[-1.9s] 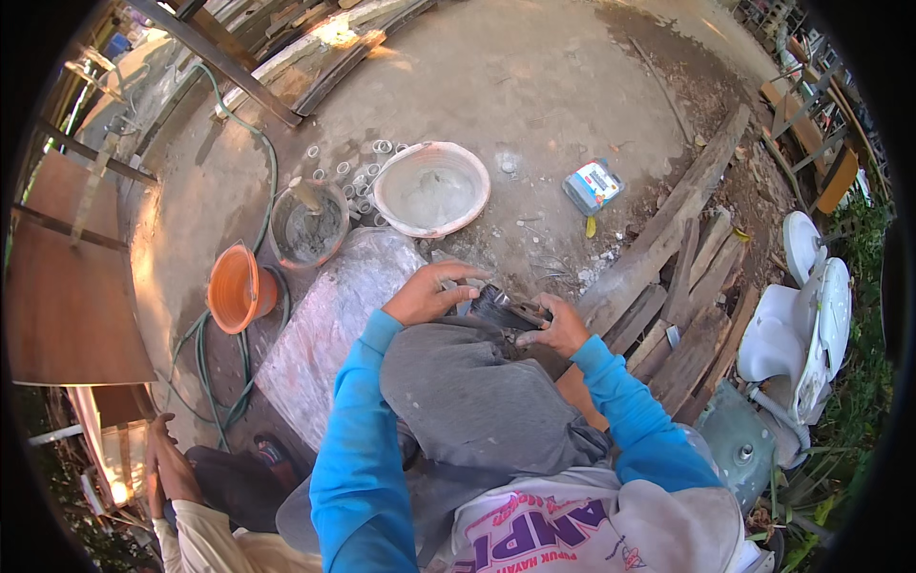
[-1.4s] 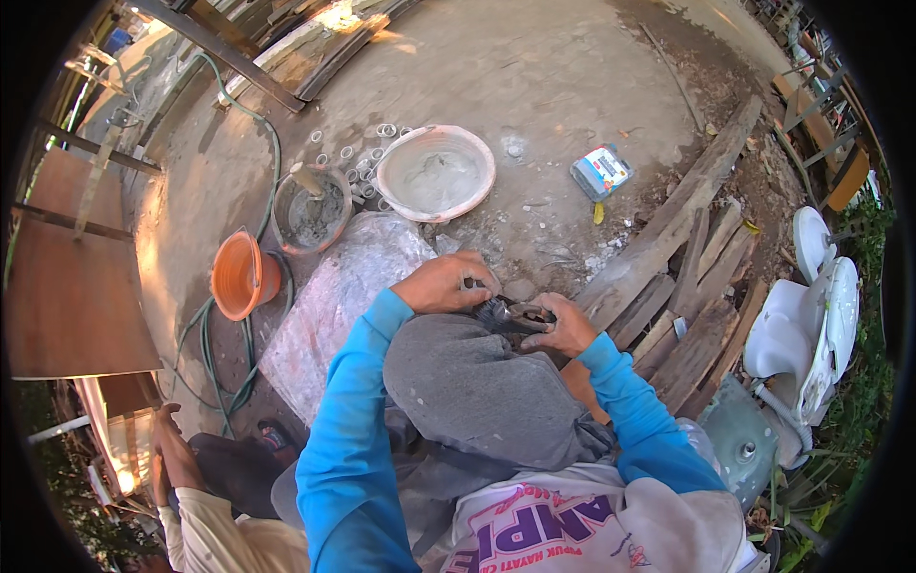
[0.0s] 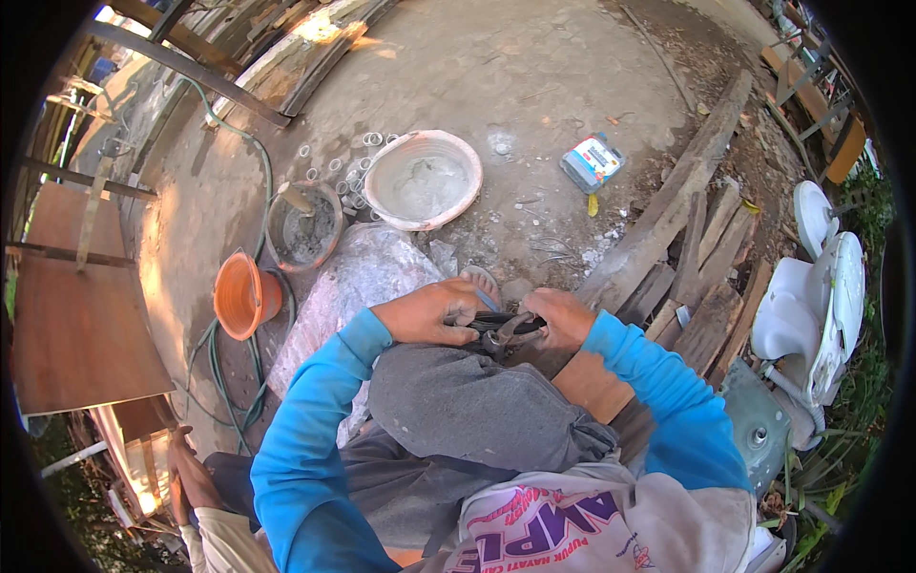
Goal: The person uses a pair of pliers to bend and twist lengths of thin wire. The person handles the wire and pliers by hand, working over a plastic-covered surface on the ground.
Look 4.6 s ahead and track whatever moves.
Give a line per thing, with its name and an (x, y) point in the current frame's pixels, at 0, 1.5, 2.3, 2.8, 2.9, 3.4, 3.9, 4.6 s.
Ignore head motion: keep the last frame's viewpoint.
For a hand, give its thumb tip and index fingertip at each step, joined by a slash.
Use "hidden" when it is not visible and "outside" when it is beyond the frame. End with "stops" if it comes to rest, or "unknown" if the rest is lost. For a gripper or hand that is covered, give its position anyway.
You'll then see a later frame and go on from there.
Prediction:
metal pincer pliers: (512, 327) (502, 181) (300, 327) (313, 347) (326, 378) (352, 393) stops
thin metal wire: hidden hidden (345, 407) (327, 386) (294, 385) (278, 404) (265, 419) (268, 414)
left hand: (476, 336)/(458, 322) (238, 433)/(252, 442) (354, 402)/(344, 398) (327, 397)/(335, 361) (273, 397)/(284, 362) (235, 413)/(237, 393) (210, 431)/(196, 416) (215, 429)/(205, 416)
right hand: (535, 337)/(531, 313) (490, 216)/(486, 205) (297, 359)/(301, 353) (316, 376)/(322, 375) (334, 402)/(338, 402) (363, 414)/(361, 410) stops

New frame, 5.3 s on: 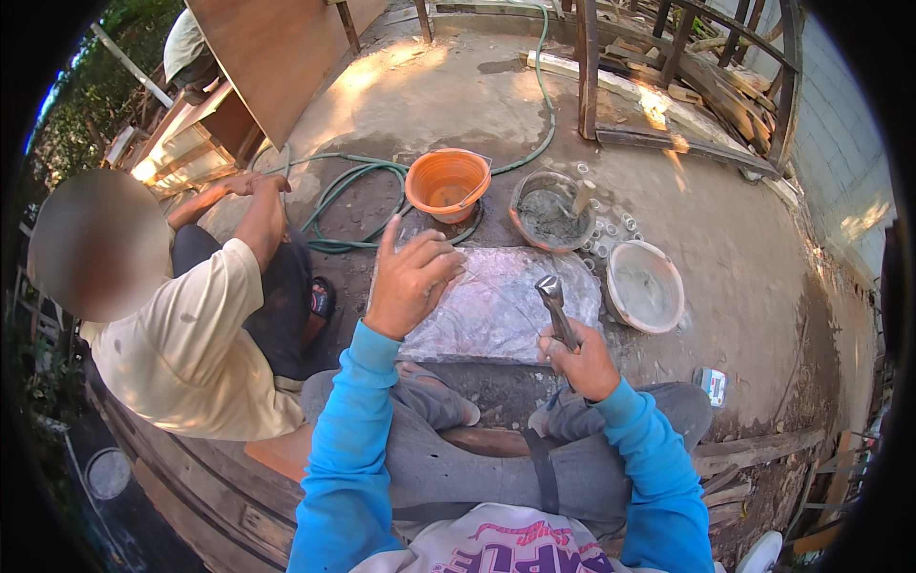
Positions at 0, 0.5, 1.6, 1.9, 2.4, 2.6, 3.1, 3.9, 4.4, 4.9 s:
metal pincer pliers: (561, 319) (563, 317) (543, 324) (533, 323) (532, 334) (540, 325) (540, 330) (552, 315) (529, 341) (524, 342)
thin metal wire: (494, 279) (514, 294) (515, 306) (505, 318) (502, 316) (506, 311) (507, 319) (510, 293) (486, 285) (480, 279)
left hand: (456, 272)/(459, 259) (485, 289)/(495, 278) (499, 291)/(507, 289) (494, 290)/(505, 293) (482, 279)/(496, 284) (493, 275)/(508, 276) (485, 279)/(498, 281) (514, 295)/(519, 293) (483, 273)/(486, 271) (485, 275)/(486, 273)
right hand: (547, 345)/(543, 342) (546, 342)/(544, 336) (521, 344)/(519, 341) (515, 348)/(517, 344) (513, 358)/(517, 353) (520, 348)/(522, 345) (526, 344)/(532, 343) (528, 335)/(531, 333) (522, 359)/(519, 350) (521, 360)/(522, 335)

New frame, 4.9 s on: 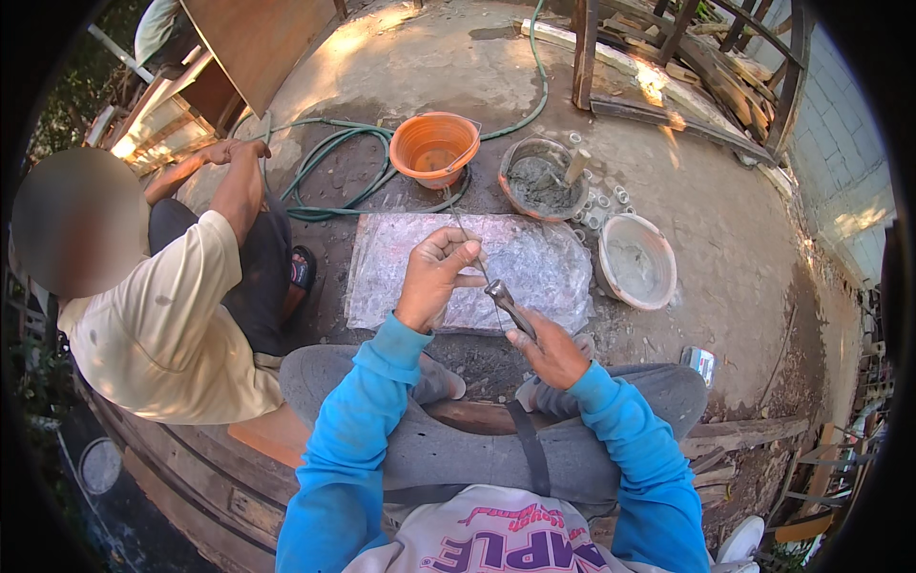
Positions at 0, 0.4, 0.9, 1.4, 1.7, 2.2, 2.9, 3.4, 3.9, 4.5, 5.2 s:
metal pincer pliers: (515, 315) (509, 313) (502, 316) (511, 304) (524, 281) (531, 280) (562, 268) (508, 306) (530, 288) (563, 284) (573, 276)
thin metal wire: (471, 248) (459, 238) (462, 242) (427, 252) (463, 280) (511, 319) (520, 282) (512, 290) (504, 299) (529, 295) (530, 295)
left hand: (476, 244)/(477, 241) (466, 239)/(467, 237) (465, 240)/(466, 238) (427, 254)/(430, 249) (486, 397)/(490, 387) (529, 335)/(523, 313) (514, 301)/(515, 299) (506, 311)/(509, 310) (507, 299)/(504, 297) (527, 301)/(526, 304) (522, 285)/(528, 308)
right hand: (512, 334)/(513, 308) (499, 353)/(510, 334) (491, 345)/(512, 350) (501, 333)/(516, 340) (512, 314)/(529, 325) (518, 311)/(523, 317) (553, 291)/(554, 268) (542, 323)/(531, 295) (527, 316)/(530, 309) (545, 291)/(538, 285) (546, 287)/(536, 281)

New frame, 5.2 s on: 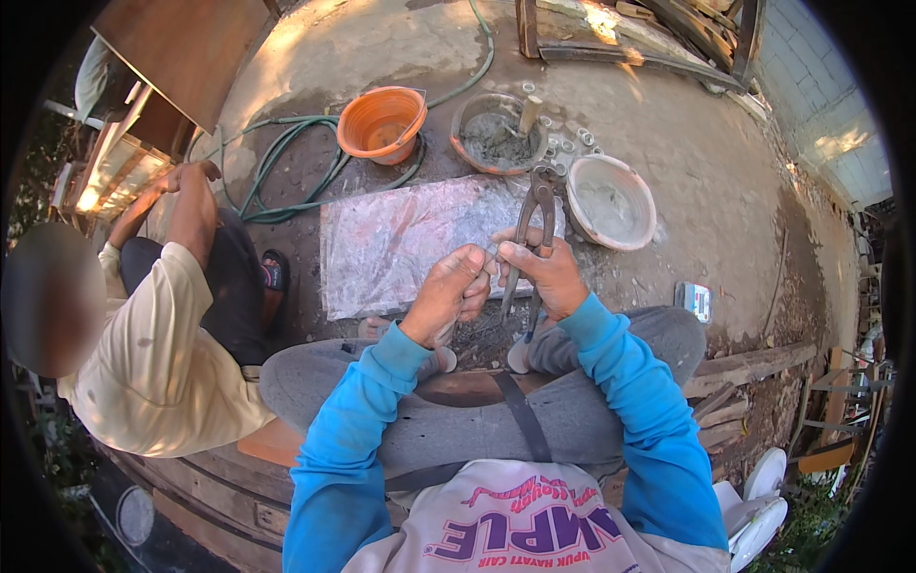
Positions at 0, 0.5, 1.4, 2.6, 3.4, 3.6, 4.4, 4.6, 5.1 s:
metal pincer pliers: (534, 229) (543, 235) (544, 232) (470, 287) (480, 265) (506, 243) (538, 225) (531, 226) (533, 231)
thin metal wire: (490, 258) (486, 276) (494, 251) (409, 224) (357, 214) (386, 226) (495, 272) (495, 268) (490, 263)
left hand: (478, 249)/(490, 272) (483, 255)/(494, 281) (483, 260)/(496, 273) (410, 222)/(425, 223) (356, 213)/(370, 210) (428, 269)/(430, 272) (513, 283)/(501, 259) (511, 279)/(502, 255) (500, 268)/(496, 263)
right hand: (506, 247)/(496, 241) (510, 253)/(494, 249) (530, 223)/(515, 229) (458, 319)/(483, 310) (470, 288)/(483, 287) (486, 266)/(501, 278) (509, 228)/(510, 249) (504, 230)/(503, 245) (502, 232)/(505, 239)

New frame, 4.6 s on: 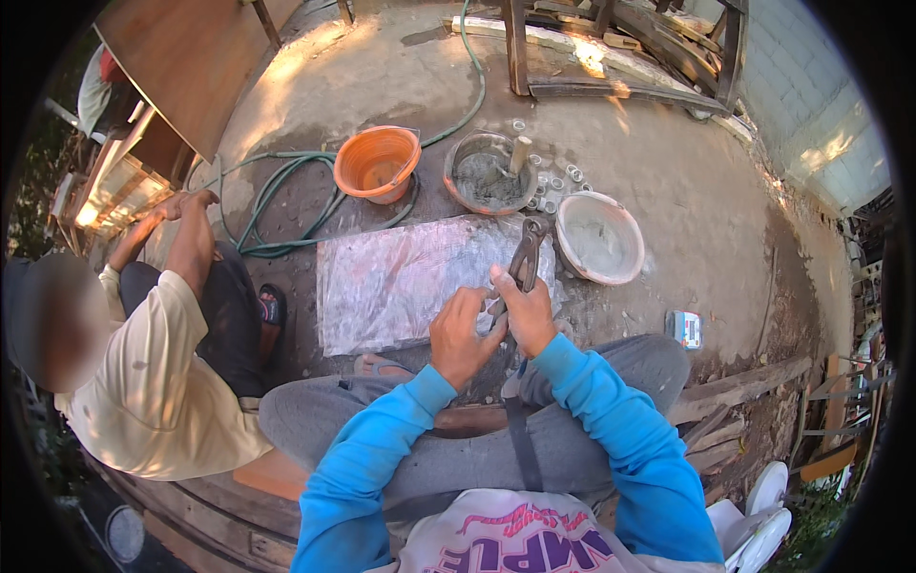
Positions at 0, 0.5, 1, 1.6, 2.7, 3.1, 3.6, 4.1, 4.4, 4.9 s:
metal pincer pliers: (521, 266) (522, 271) (525, 260) (472, 293) (486, 288) (513, 282) (514, 286) (517, 289) (520, 293) (527, 286)
thin metal wire: (487, 308) (482, 303) (479, 275) hidden (465, 295) (484, 294) hidden hidden hidden hidden
left hand: (502, 318)/(493, 295) (492, 307)/(488, 303) (472, 296)/(468, 295) (459, 301)/(455, 290) (467, 299)/(464, 299) (473, 292)/(491, 299) (478, 286)/(493, 299) (484, 283)/(502, 301) (487, 288)/(503, 309) (490, 290)/(509, 303)
right hand: (495, 271)/(495, 285) (494, 273)/(496, 279) (502, 264)/(503, 260) (490, 308)/(483, 284) (484, 301)/(489, 294) (492, 287)/(492, 286) (495, 283)/(492, 277) (501, 281)/(500, 276) stops

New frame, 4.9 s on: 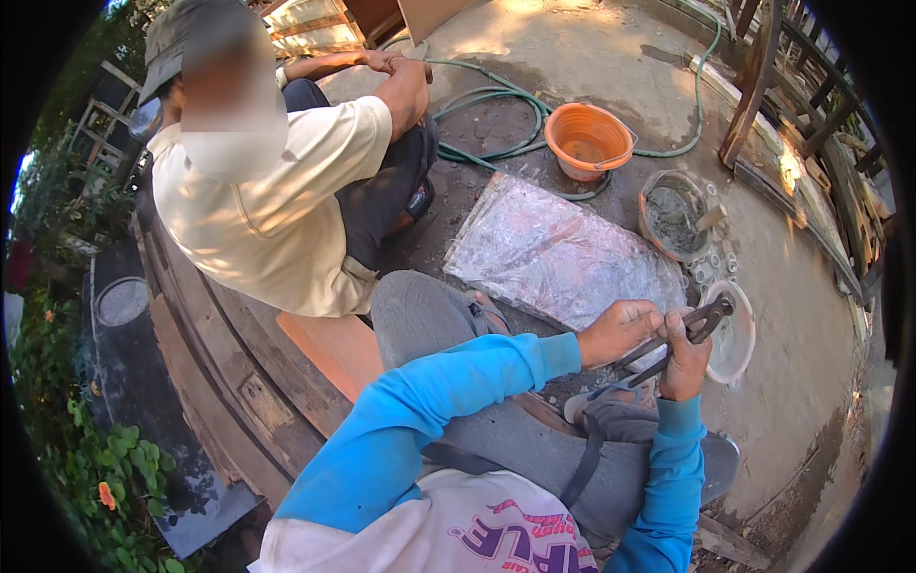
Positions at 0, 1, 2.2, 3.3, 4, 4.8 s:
metal pincer pliers: (684, 329) (643, 347) (597, 333) (588, 307) (605, 303) (650, 299)
thin metal wire: hidden (586, 285) (591, 252) (569, 250) (591, 310) hidden
left hand: (661, 313)/(662, 333) (591, 211)/(606, 216) (595, 220)/(606, 225) (571, 199)/(582, 202) (521, 154)/(533, 155) (575, 342)/(588, 320)
right hand: (674, 315)/(672, 311) (635, 329)/(621, 328) (593, 357)/(600, 325) (592, 338)/(604, 340) (608, 336)/(616, 337) (654, 335)/(660, 337)

